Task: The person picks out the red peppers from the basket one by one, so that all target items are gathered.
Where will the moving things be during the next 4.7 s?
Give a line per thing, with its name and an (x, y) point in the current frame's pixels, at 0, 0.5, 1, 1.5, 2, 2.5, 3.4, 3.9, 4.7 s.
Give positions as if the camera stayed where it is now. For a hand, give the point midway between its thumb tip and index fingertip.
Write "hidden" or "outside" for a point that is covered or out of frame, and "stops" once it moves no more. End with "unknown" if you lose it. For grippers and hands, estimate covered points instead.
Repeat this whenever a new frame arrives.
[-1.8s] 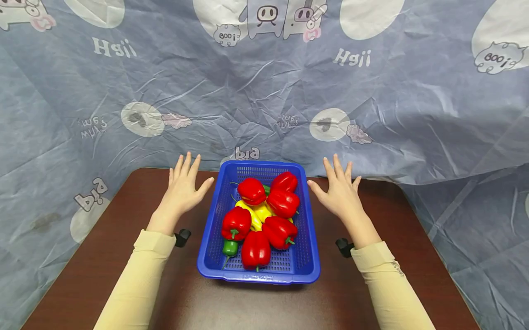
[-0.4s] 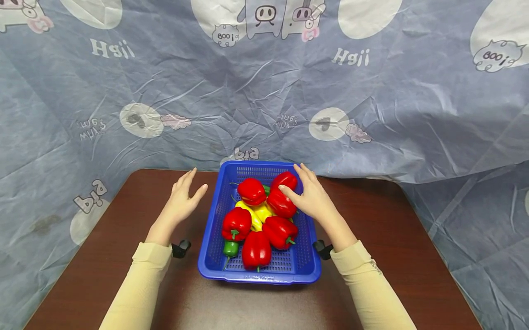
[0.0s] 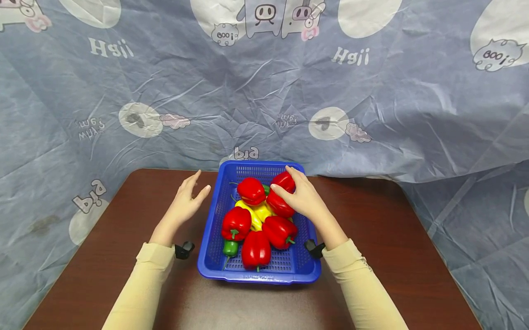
red bell pepper: (279, 204) (279, 204) (279, 204) (279, 199) (278, 200) (279, 197) (300, 180) (321, 179) (330, 199)
left hand: (210, 178) (213, 183) (216, 189) (220, 196) stops
right hand: (287, 176) (283, 183) (283, 190) (284, 197) (285, 200) (286, 195) (313, 177) (338, 177) (347, 197)

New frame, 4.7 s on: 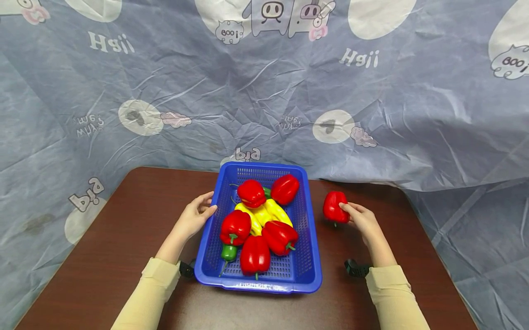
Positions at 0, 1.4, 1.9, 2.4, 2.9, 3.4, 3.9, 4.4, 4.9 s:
right hand: (351, 203) (351, 208) (351, 204) (354, 187) (346, 169) (318, 165) (293, 168) (274, 174) (262, 181)

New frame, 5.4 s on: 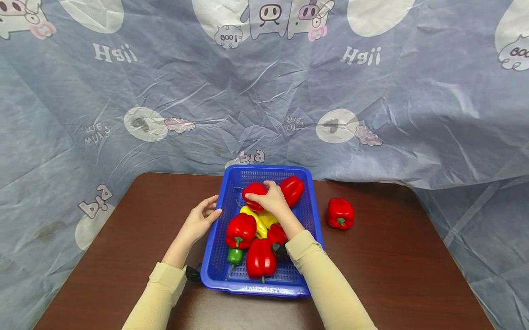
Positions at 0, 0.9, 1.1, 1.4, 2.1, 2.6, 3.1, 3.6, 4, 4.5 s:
red bell pepper: (255, 196) (257, 197) (257, 194) (261, 187) (293, 178) (325, 181) (345, 186) (366, 198) (369, 205) (365, 212)
right hand: (262, 188) (266, 191) (267, 188) (271, 180) (306, 172) (339, 175) (361, 181) (381, 194) (384, 203) (381, 210)

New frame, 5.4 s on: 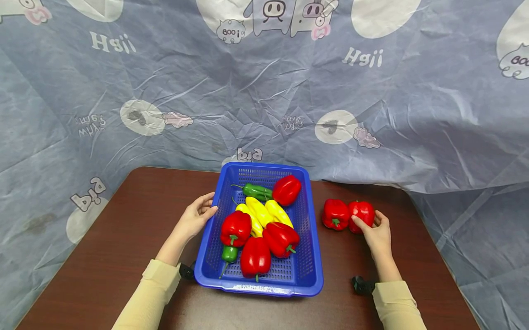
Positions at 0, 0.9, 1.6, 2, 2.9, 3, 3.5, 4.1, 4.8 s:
right hand: (374, 214) (380, 196) (346, 173) (320, 172) (262, 186) (257, 187) (245, 198) (241, 211) (244, 214)

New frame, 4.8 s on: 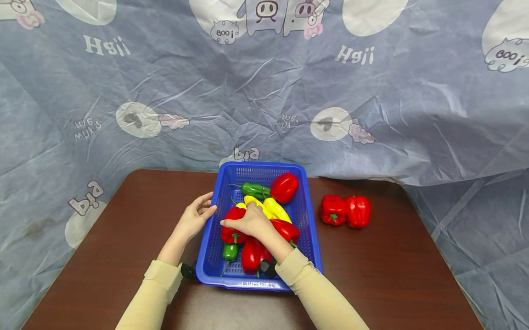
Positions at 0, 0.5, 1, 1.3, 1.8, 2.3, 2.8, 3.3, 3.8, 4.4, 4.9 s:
red bell pepper: (235, 225) (240, 210) (261, 192) (285, 187) (319, 193) (340, 206) (345, 229) (343, 239) (342, 239) (340, 238) (336, 241)
right hand: (242, 213) (249, 200) (272, 185) (297, 181) (333, 188) (355, 201) (359, 226) (357, 236) (356, 235) (352, 233) (348, 238)

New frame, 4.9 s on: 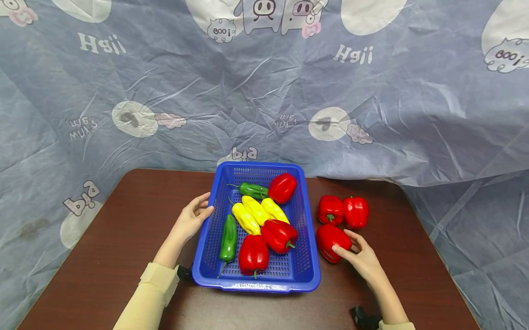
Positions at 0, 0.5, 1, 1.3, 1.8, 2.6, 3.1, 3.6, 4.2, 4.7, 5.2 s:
red bell pepper: (279, 237) (279, 237) (279, 237) (279, 237) (279, 237) (279, 237) (279, 237) (279, 237) (277, 237) (276, 236) (273, 224)
right hand: (346, 239) (348, 238) (351, 238) (352, 235) (353, 209) (304, 179) (278, 197) (274, 214) (280, 225) (279, 225) (279, 214)

